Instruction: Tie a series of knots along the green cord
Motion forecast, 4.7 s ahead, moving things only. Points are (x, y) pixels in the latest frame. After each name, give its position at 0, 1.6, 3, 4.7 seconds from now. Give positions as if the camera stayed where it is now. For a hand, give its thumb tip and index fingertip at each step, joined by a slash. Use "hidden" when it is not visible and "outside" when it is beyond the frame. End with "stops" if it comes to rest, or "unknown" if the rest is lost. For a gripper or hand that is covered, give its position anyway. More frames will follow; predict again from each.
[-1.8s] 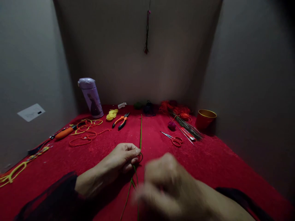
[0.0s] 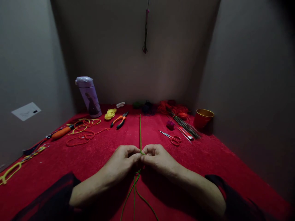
left hand: (144, 156)/(143, 162) (142, 149)/(136, 155) (142, 171)/(136, 181) (141, 150)/(134, 156)
right hand: (140, 159)/(143, 160) (155, 136)/(152, 147) (143, 160)/(142, 163) (137, 183)/(136, 194)

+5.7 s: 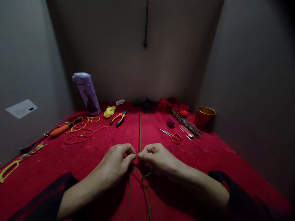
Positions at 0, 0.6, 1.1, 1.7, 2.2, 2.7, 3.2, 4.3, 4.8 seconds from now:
left hand: (137, 155)/(136, 161) (142, 165)/(133, 178) unknown
right hand: (139, 155)/(145, 160) (142, 157)/(146, 160) (143, 158)/(149, 160) (142, 156)/(146, 159) (145, 158)/(148, 168) (154, 173)/(156, 191) (139, 145)/(141, 164) (138, 160)/(143, 164) (142, 162)/(147, 172)

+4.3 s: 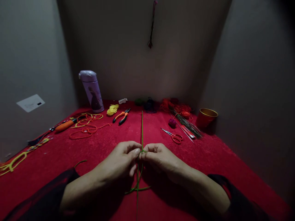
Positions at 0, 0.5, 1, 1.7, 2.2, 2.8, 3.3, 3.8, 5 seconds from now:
left hand: (144, 149)/(143, 154) (142, 152)/(138, 158) (146, 149)/(140, 158) (142, 154)/(141, 158) (140, 161)/(138, 172) (146, 156)/(144, 161) (144, 153)/(140, 158) (146, 150)/(138, 156) (139, 154)/(138, 161)
right hand: (141, 156)/(145, 160) (144, 159)/(149, 168) unknown

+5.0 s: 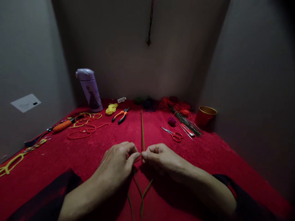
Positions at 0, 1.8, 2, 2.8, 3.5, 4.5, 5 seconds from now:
left hand: (140, 153)/(138, 160) (146, 148)/(140, 158) (147, 149)/(139, 155) (145, 153)/(142, 160) (145, 149)/(140, 153) (144, 147)/(141, 158) (148, 149)/(143, 157)

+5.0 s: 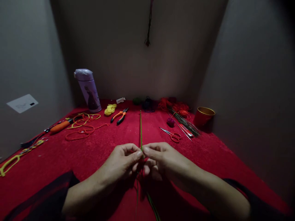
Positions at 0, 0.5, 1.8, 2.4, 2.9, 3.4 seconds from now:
green cord: (142, 151) (142, 154) (139, 155) (136, 155) stops
white tissue: (120, 100) (120, 100) (120, 100) (122, 97) (128, 92) (148, 131)
left hand: (147, 150)/(142, 158) (143, 156)/(139, 164) (139, 156)/(137, 164) (123, 99)/(123, 101) (127, 93)/(128, 94) (142, 135)/(148, 127)
right hand: (142, 145)/(143, 159) (140, 156)/(148, 164) (143, 159)/(146, 169) (149, 146)/(145, 152) (149, 141)/(148, 149) (152, 135)/(149, 134)

